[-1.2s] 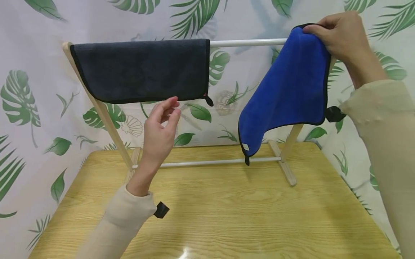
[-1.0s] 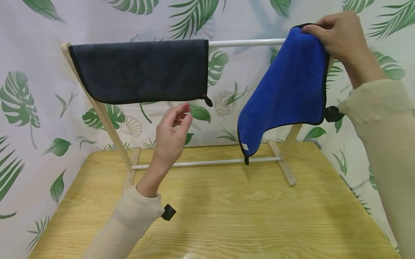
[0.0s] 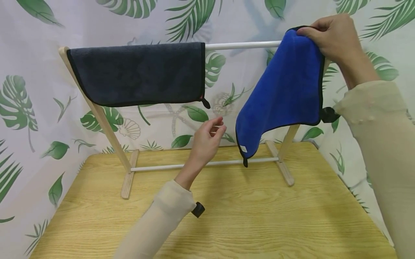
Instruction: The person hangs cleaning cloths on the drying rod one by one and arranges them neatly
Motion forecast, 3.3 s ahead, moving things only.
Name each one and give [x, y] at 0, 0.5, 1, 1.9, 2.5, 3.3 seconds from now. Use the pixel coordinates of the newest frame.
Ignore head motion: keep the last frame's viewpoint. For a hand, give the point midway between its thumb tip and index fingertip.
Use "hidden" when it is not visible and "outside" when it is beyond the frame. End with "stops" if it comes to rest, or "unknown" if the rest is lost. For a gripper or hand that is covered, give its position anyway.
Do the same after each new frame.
blue cleaning cloth: [285, 87] [285, 87] [285, 88] [284, 89] [276, 94] [266, 93]
left hand: [230, 122] [235, 123] [240, 123] [242, 119] [232, 116] [228, 94]

